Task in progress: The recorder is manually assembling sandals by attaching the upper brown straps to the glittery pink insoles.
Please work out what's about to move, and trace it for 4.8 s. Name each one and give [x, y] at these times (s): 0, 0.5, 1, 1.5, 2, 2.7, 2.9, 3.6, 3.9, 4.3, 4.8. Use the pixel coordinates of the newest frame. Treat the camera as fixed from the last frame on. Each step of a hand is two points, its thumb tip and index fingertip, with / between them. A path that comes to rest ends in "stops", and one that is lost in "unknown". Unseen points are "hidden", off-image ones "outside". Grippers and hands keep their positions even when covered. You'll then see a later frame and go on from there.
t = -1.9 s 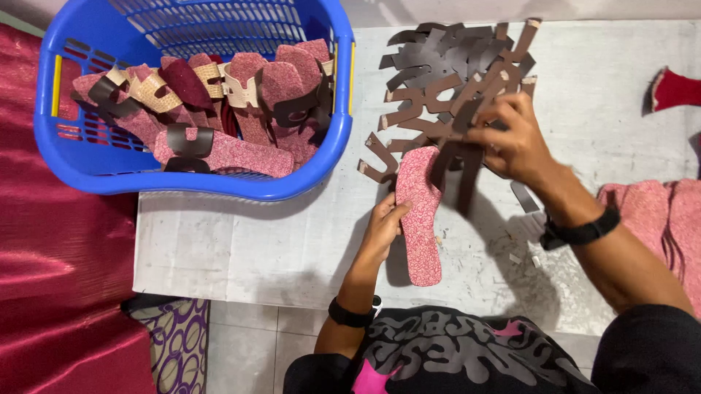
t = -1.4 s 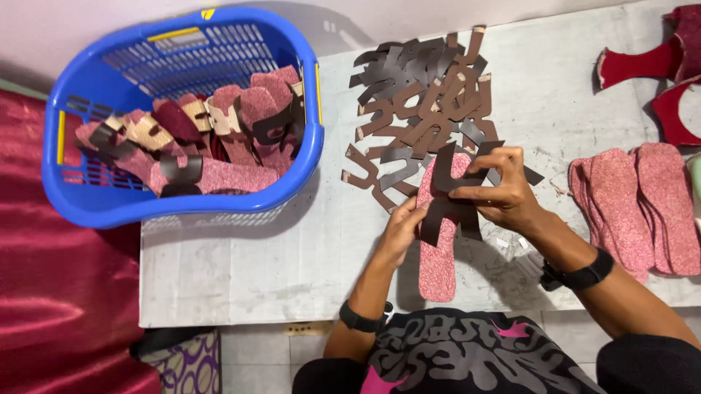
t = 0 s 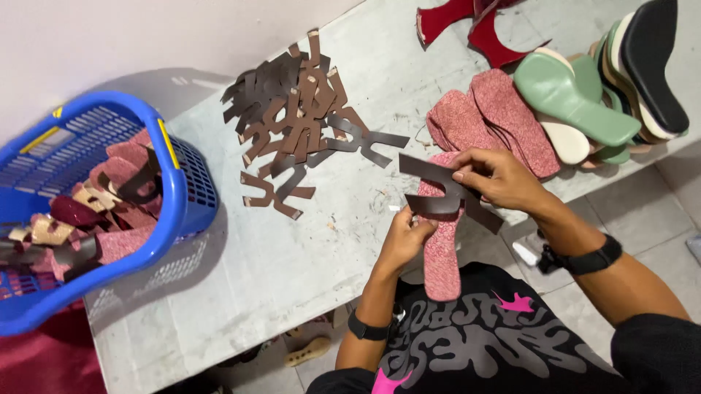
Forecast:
glittery pink insole: [441, 230] [449, 235] [443, 234] [438, 239] [428, 246] [394, 263] [396, 255] [397, 237] [395, 242] [397, 244] [403, 241]
dark brown H-shaped strap: [451, 194] [451, 204] [440, 204] [438, 211] [426, 218] [386, 236] [388, 228] [402, 220] [399, 223] [400, 222] [407, 221]
left hand: [435, 224]/[436, 207] [446, 236]/[443, 222] [422, 216]/[394, 189] [419, 210]/[404, 189] [409, 212]/[408, 206] [363, 234]/[364, 236] [367, 227]/[368, 231] [379, 212]/[380, 216] [378, 214]/[377, 218] [378, 214]/[378, 219] [392, 207]/[388, 217]
right hand: [458, 178]/[455, 172] [457, 188]/[454, 184] [449, 191]/[447, 186] [439, 197]/[439, 192] [424, 207]/[422, 201] [395, 206]/[394, 192] [402, 194]/[401, 187] [410, 184]/[401, 188] [403, 185]/[402, 196] [401, 183]/[409, 200] [411, 200]/[416, 202]

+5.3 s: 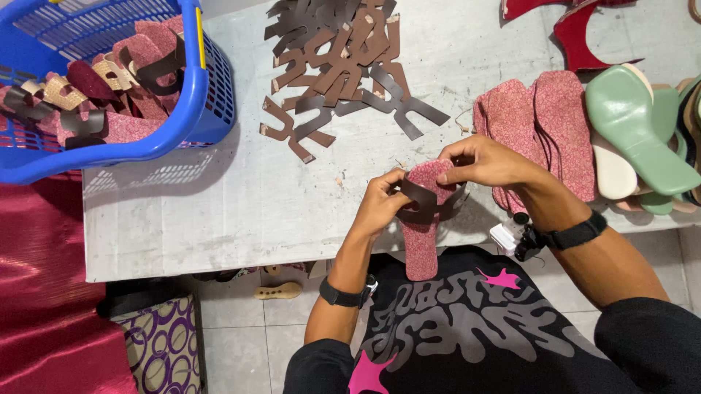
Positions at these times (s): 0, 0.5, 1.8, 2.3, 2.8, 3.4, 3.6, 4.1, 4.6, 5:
glittery pink insole: [422, 219] [415, 225] [406, 208] [413, 197] [412, 205] [412, 212] [411, 215] [409, 217] [408, 229] [423, 238]
dark brown H-shaped strap: [432, 202] [434, 210] [434, 186] [435, 178] [431, 186] [428, 193] [431, 193] [427, 196] [420, 210] [422, 219]
left hand: [416, 194]/[417, 189] [421, 196]/[422, 193] [405, 165]/[410, 148] [409, 186]/[409, 157] [402, 182]/[408, 169] [406, 196]/[410, 189] [409, 206]/[406, 189] [406, 205]/[408, 196] [398, 177]/[409, 179] [417, 193]/[421, 193]
right hand: [441, 180]/[437, 178] [441, 198]/[435, 186] [448, 172]/[444, 165] [456, 167]/[445, 152] [451, 176]/[440, 162] [447, 184]/[438, 172] [449, 184]/[441, 174] [444, 187]/[435, 175] [432, 196]/[422, 183] [425, 201]/[423, 173]

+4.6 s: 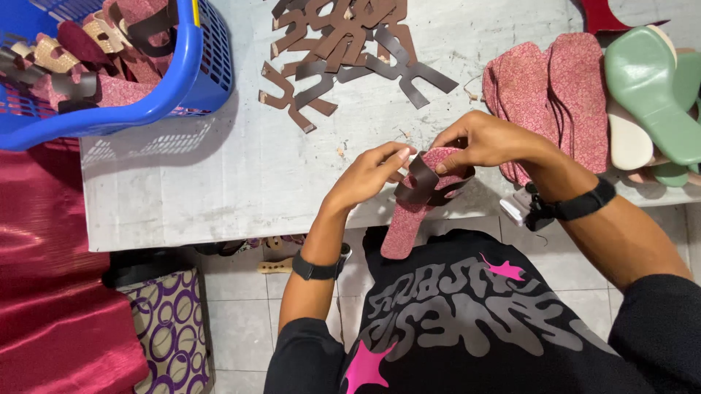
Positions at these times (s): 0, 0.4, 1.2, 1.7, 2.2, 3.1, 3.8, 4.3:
glittery pink insole: [414, 206] [429, 215] [396, 204] [342, 152] [329, 149] [345, 154] [352, 159] [363, 155]
dark brown H-shaped strap: [427, 186] [429, 196] [396, 187] [329, 125] [307, 122] [320, 124] [330, 140] [338, 137]
left hand: [406, 152]/[416, 154] [424, 168]/[428, 169] [389, 157]/[405, 155] [315, 103]/[327, 103] [292, 101]/[308, 98] [303, 103]/[315, 97] [308, 121]/[317, 120] [320, 113]/[328, 110]
right hand: [440, 172]/[430, 159] [432, 176]/[431, 148] [396, 159]/[413, 137] [374, 108]/[374, 104] [337, 128]/[330, 102] [343, 142]/[341, 110] [355, 141]/[353, 139] [358, 142]/[358, 133]

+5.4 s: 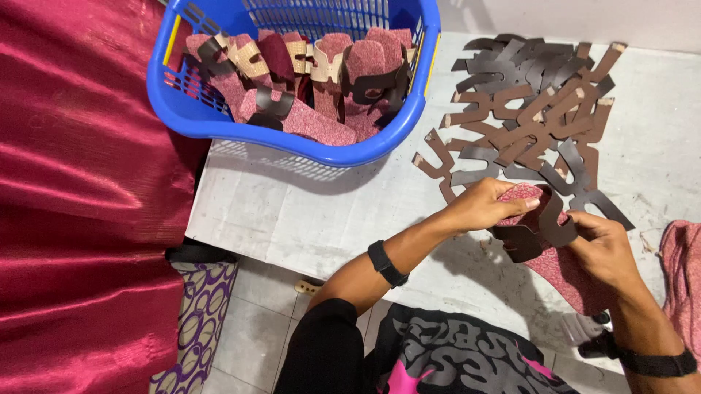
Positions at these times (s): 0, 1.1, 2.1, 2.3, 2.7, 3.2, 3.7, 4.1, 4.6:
glittery pink insole: [553, 252] [572, 297] [470, 189] [447, 161] [382, 105] [307, 99] [316, 117] [318, 122] [321, 122]
dark brown H-shaped strap: [538, 227] [573, 285] [421, 173] [390, 149] [307, 95] [254, 91] [271, 100] [282, 103] [285, 103]
left hand: [535, 205]/[540, 200] [567, 262]/[565, 261] [396, 151]/[402, 142] [365, 123]/[371, 105] [274, 77]/[281, 62] [233, 76]/[233, 70] [254, 84]/[258, 81] [262, 93]/[260, 90] [262, 96]/[256, 99]
right hand: [560, 230]/[554, 227] [587, 283]/[587, 277] [448, 178]/[438, 171] [416, 151]/[409, 144] [342, 95]/[341, 88] [288, 90]/[279, 70] [293, 99]/[304, 86] [303, 105]/[314, 99] [308, 110]/[313, 100]

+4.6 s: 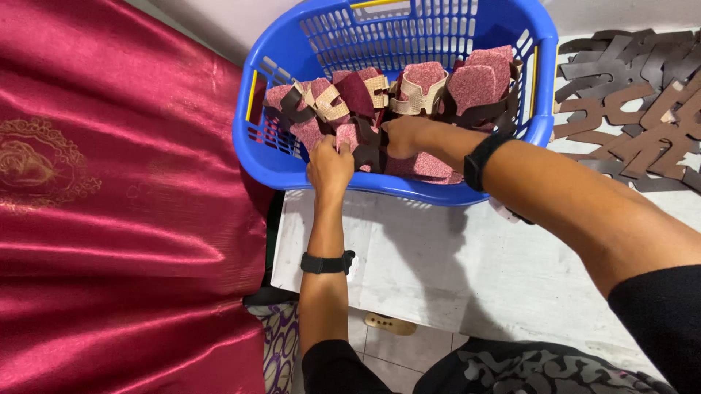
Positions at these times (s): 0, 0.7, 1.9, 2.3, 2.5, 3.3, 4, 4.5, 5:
glittery pink insole: [394, 155] [381, 166] [393, 166] stops
dark brown H-shaped strap: [367, 144] [364, 160] stops
glittery pink insole: hidden hidden outside outside outside outside [652, 274] [613, 258] [581, 241]
pile of brown straps: [633, 104] [633, 104] [633, 104] [633, 104] [633, 104] [633, 104] [633, 104] [643, 136] [616, 130]
left hand: [344, 142]/[336, 145] [329, 159]/[319, 152] [696, 298]/[700, 294] outside outside outside [630, 257]/[631, 257] [605, 240]/[605, 240] [571, 226]/[570, 227]
right hand: [390, 149]/[391, 136] [404, 131]/[418, 127] outside outside outside outside [677, 292]/[699, 281] [648, 138]/[648, 130] [617, 108]/[616, 80]

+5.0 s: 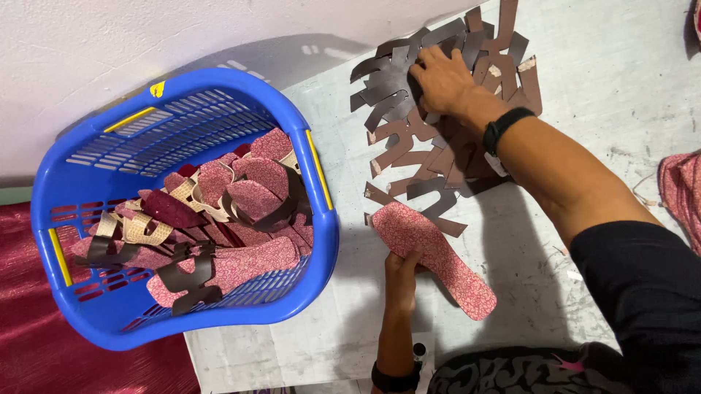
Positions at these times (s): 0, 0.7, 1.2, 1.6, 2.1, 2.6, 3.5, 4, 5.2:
glittery pink insole: [433, 257] [430, 250] [434, 258] [425, 277] [423, 287] [424, 277] [426, 261] [425, 260] [431, 271]
pile of brown straps: [440, 115] [441, 120] [448, 136] [448, 136] [442, 143] [440, 131] [448, 132] [432, 132] [426, 163]
left hand: [418, 248]/[423, 243] [417, 242]/[424, 239] [420, 250]/[426, 243] [412, 272]/[416, 263] [409, 285]/[414, 276] [406, 268]/[411, 259] [414, 251]/[419, 246] [413, 251]/[419, 248] [416, 261]/[422, 251]
right hand: [427, 99]/[414, 71] [440, 86]/[432, 83] [459, 114]/[458, 97] [539, 197]/[531, 189] [474, 111]/[470, 106] [413, 100]/[402, 61] [462, 148]/[446, 135] [449, 73]/[445, 72] [368, 87]/[363, 77]

